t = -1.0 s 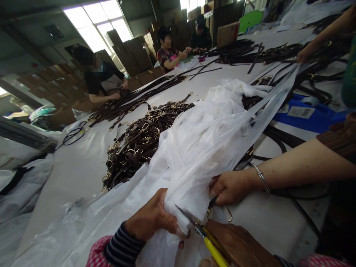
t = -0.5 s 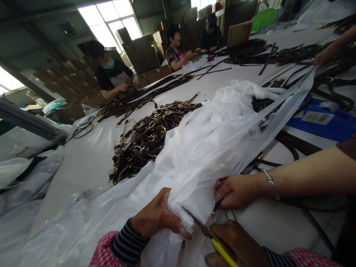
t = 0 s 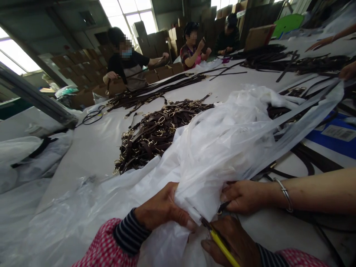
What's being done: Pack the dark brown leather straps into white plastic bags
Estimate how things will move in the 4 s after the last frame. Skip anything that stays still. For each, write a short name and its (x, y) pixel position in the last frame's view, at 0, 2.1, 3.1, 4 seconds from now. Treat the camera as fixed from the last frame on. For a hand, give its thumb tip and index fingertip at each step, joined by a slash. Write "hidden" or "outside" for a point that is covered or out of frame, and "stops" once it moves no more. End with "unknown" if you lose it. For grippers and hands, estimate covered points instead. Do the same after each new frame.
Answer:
yellow-handled scissors: (212, 232) hidden (209, 222) hidden
bunch of white plastic bags: (177, 226) (164, 231) (155, 248) (150, 239)
left hand: (197, 234)/(207, 202) (190, 233)/(194, 211) (181, 245)/(189, 225) (171, 247)/(185, 224)

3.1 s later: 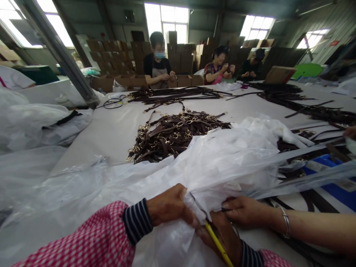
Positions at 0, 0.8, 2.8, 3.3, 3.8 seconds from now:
yellow-handled scissors: (210, 229) hidden (185, 259) hidden hidden
bunch of white plastic bags: (178, 231) (173, 223) (85, 208) hidden hidden
left hand: (205, 233)/(207, 222) (197, 233)/(203, 220) (101, 141)/(85, 134) unknown

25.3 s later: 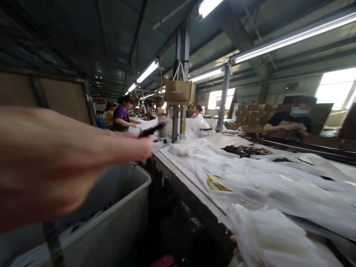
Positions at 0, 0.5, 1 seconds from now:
bunch of white plastic bags: (270, 237) (329, 262) outside

